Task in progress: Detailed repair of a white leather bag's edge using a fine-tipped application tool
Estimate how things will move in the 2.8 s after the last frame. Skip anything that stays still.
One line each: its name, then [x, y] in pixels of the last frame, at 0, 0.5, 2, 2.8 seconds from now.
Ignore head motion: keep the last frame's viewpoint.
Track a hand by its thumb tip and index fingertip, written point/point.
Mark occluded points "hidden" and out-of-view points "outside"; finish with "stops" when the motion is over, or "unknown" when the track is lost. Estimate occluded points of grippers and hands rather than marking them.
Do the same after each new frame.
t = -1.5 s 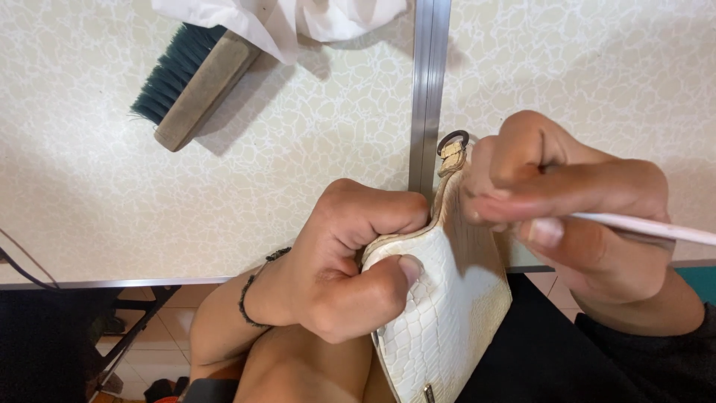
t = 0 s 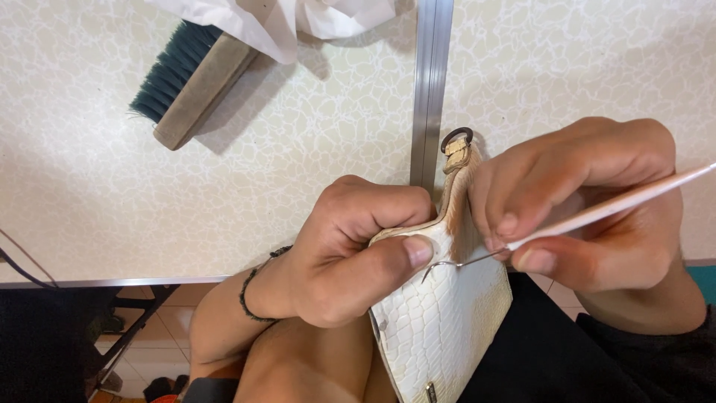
right hand: [510, 259]/[507, 231] [524, 250]/[531, 237] [512, 261]/[522, 250] [507, 252]/[523, 249]

